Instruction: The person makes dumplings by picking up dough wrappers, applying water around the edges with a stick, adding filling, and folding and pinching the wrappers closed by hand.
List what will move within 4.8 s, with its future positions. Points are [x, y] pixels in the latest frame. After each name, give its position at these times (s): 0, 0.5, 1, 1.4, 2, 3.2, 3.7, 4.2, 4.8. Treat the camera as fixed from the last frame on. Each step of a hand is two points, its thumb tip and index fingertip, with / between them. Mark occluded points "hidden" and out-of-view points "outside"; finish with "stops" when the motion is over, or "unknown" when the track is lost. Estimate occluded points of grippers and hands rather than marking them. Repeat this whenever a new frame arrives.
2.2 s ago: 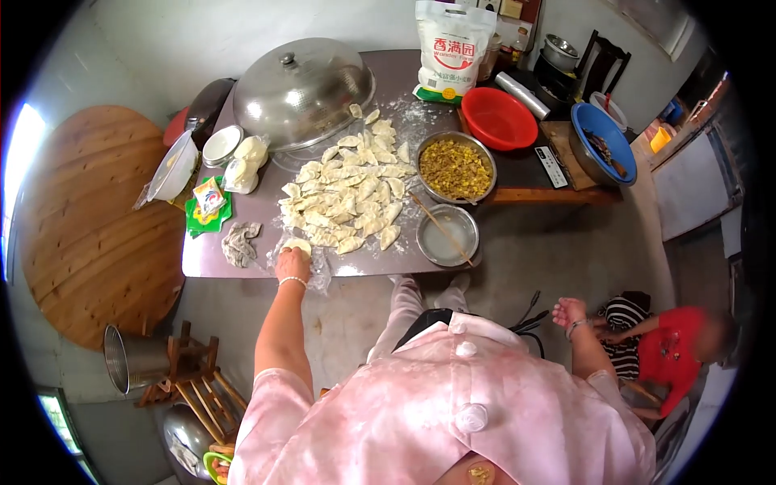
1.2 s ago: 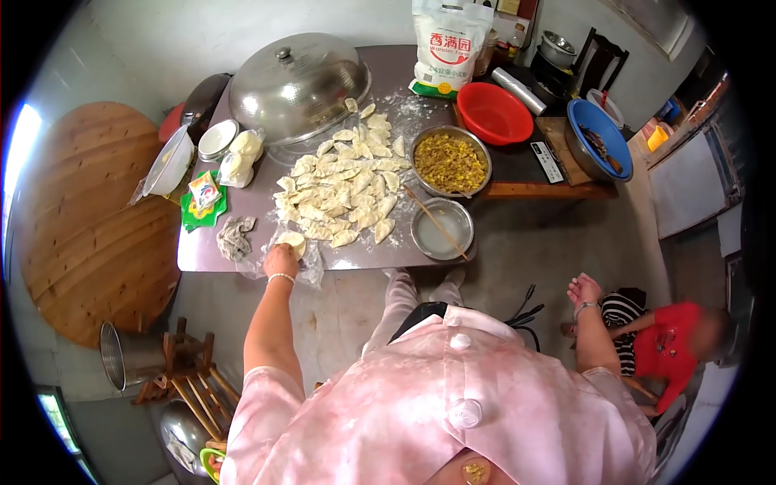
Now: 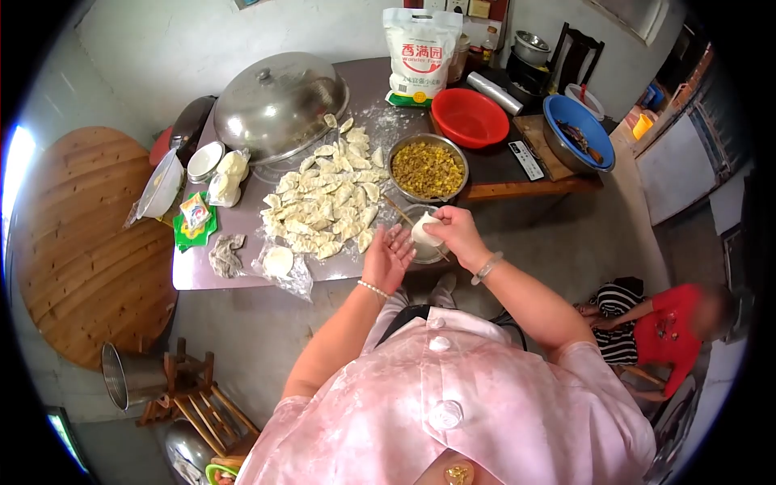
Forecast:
round dumpling wrapper: [426, 230] [386, 256] [374, 278] [375, 270] [385, 250] [405, 239] [392, 238] [397, 231] [398, 231]
wooden stick: [410, 222] [414, 225] [413, 225] [447, 228] [451, 235] [450, 236] [448, 233] [441, 241] [433, 248]
left hand: [380, 226]/[403, 226] [363, 234]/[390, 231] [362, 265]/[378, 257] [365, 258]/[380, 253] [362, 237]/[388, 230] [369, 224]/[410, 216] [354, 225]/[390, 214] [359, 218]/[396, 207] [360, 216]/[399, 206]
right hand: [427, 226]/[426, 223] [432, 234]/[431, 233] [426, 244]/[417, 239] [465, 236]/[448, 229] [479, 247]/[466, 241] [472, 249]/[461, 238] [474, 241]/[464, 237] [475, 255]/[464, 247] [475, 254]/[465, 246]

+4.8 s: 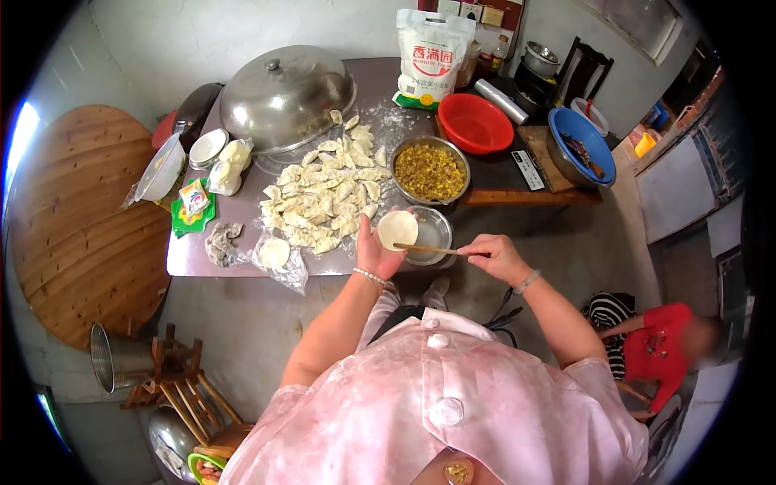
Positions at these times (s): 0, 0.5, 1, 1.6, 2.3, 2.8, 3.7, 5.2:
round dumpling wrapper: [398, 230] [387, 236] [403, 235] [398, 231] [377, 242] [381, 240] [387, 241] [389, 241]
wooden stick: [432, 250] [438, 242] [421, 242] [426, 242] [419, 222] [423, 211] [430, 216] [430, 216]
left hand: [361, 213]/[400, 206] [351, 222]/[390, 214] [365, 219]/[408, 212] [357, 215]/[402, 207] [338, 227]/[380, 218] [342, 225]/[382, 216] [350, 224]/[389, 216] [352, 225]/[392, 217]
right hand: [473, 258]/[463, 250] [462, 249]/[454, 245] [453, 257]/[445, 248] [461, 259]/[452, 250] [434, 231]/[422, 221] [437, 227]/[431, 224] [456, 187]/[455, 189] [444, 192]/[441, 190]

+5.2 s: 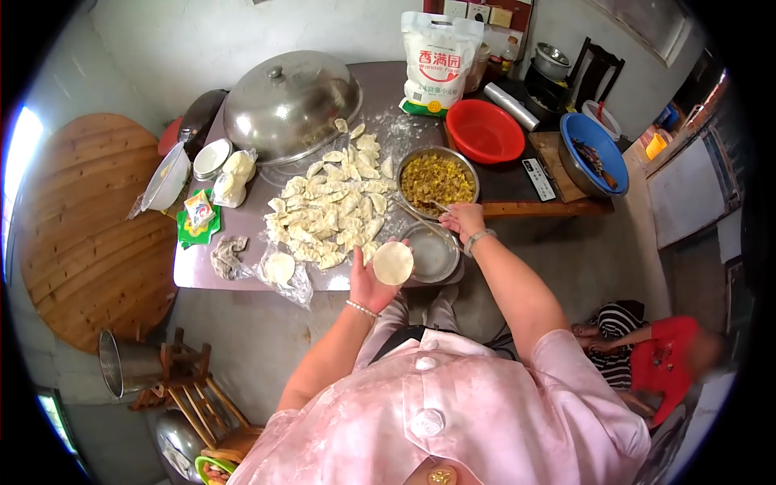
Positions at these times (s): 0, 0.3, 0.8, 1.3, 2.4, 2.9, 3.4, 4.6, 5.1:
round dumpling wrapper: [393, 263] [397, 255] [407, 229] [411, 229] [404, 240] [411, 241] [433, 257] [450, 271] [459, 270]
metal spoon: [440, 207] [451, 200] [432, 222] [436, 226] [459, 214] [456, 211] [455, 220] hidden hidden
left hand: [355, 246]/[396, 238] [360, 240]/[398, 231] [373, 213]/[408, 203] [382, 212]/[414, 205] [376, 223]/[407, 215] [384, 224]/[415, 218] [410, 231]/[441, 231] [451, 261]/[468, 259] [458, 279]/[472, 269]
right hand: [452, 207]/[449, 205] [466, 203]/[461, 202] [459, 230]/[451, 225] [464, 240]/[457, 232] [463, 211]/[459, 218] [465, 213]/[470, 207] [471, 263]/[466, 256] [471, 267]/[474, 263] [473, 272]/[478, 268]

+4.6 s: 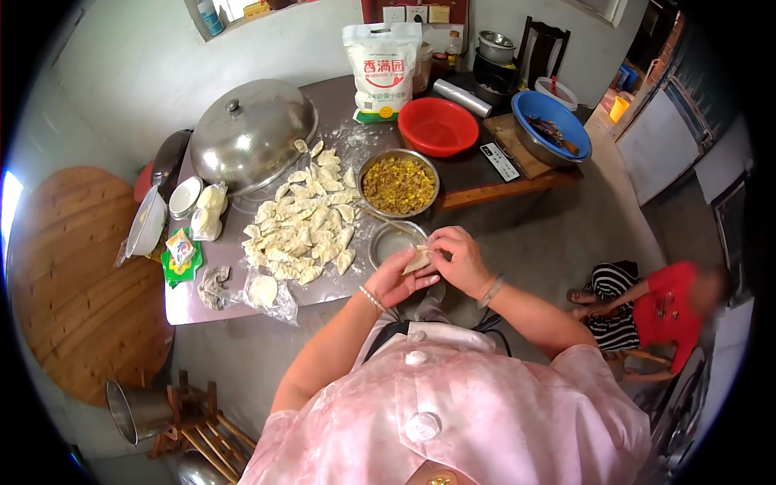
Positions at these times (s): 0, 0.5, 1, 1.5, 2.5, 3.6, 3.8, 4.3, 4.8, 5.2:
left hand: [414, 250]/[431, 246] [425, 266]/[438, 254] [425, 266]/[441, 255] [413, 237]/[438, 245] [413, 258]/[413, 256] [417, 264]/[411, 251] [421, 263]/[416, 247] [413, 257]/[415, 248] [423, 259]/[422, 248] [421, 256]/[422, 251]
right hand: [435, 252]/[437, 248] [438, 256]/[441, 252] [432, 261]/[430, 256] [440, 251]/[436, 250] [436, 249]/[433, 248] [429, 256]/[426, 252] [427, 256]/[423, 252] [431, 257]/[425, 236] [432, 263]/[427, 248] [435, 258]/[431, 252]

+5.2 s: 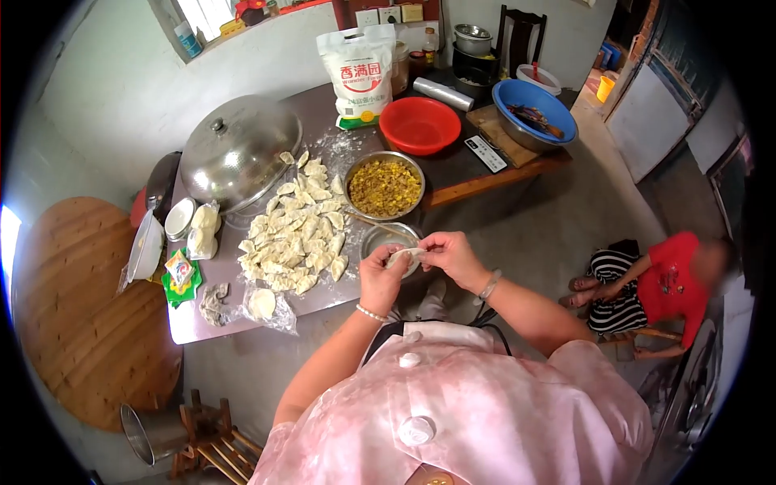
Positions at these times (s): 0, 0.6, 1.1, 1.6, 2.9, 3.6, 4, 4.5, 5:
round dumpling wrapper: [406, 258] [404, 258] [408, 259] [410, 258] [414, 258] [415, 256] [423, 252] [425, 249] [416, 251]
left hand: [407, 256]/[407, 251] [410, 255]/[409, 252] [412, 261]/[408, 253] [411, 258]/[411, 253] [421, 261]/[412, 235] [417, 253]/[413, 253] [426, 254]/[423, 248] [417, 257]/[412, 244] [415, 254]/[410, 246]
right hand: [421, 257]/[417, 251] [417, 253]/[417, 251] [418, 251]/[418, 247] [428, 246]/[426, 244] [426, 257]/[424, 253] [423, 254]/[423, 250] [432, 243]/[428, 240] [435, 247]/[431, 240] [426, 251]/[423, 246]

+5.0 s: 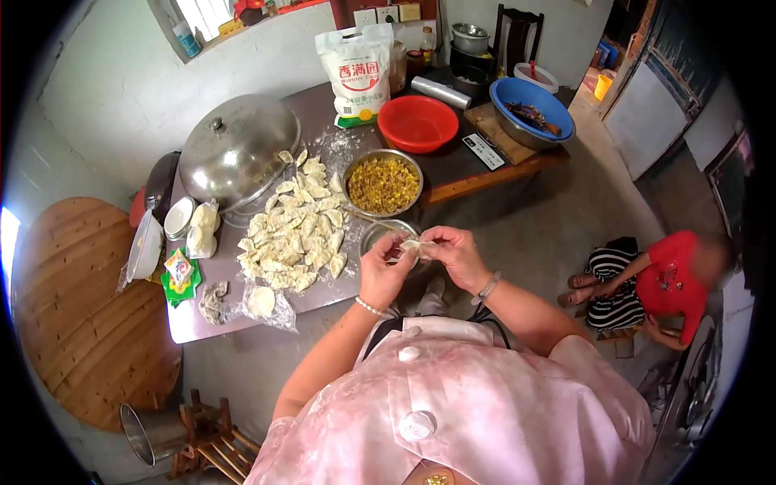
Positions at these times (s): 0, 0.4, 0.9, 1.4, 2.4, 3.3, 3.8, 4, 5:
round dumpling wrapper: [415, 246] [417, 250] [421, 251] [423, 247] [422, 254] [420, 237] [416, 242] [417, 245] [337, 268]
left hand: [413, 249]/[409, 241] [414, 250]/[412, 247] [416, 256]/[413, 250] [417, 249]/[409, 238] [415, 258]/[411, 252] [429, 259]/[430, 258] [430, 265]/[431, 264] [416, 258]/[415, 246] [341, 276]/[344, 270]
right hand: [425, 245]/[422, 241] [423, 246]/[420, 243] [423, 252]/[419, 246] [424, 246]/[420, 243] [419, 252]/[420, 249] [421, 233]/[417, 231] [415, 238]/[411, 235] [415, 241]/[411, 240] [417, 233]/[417, 224]

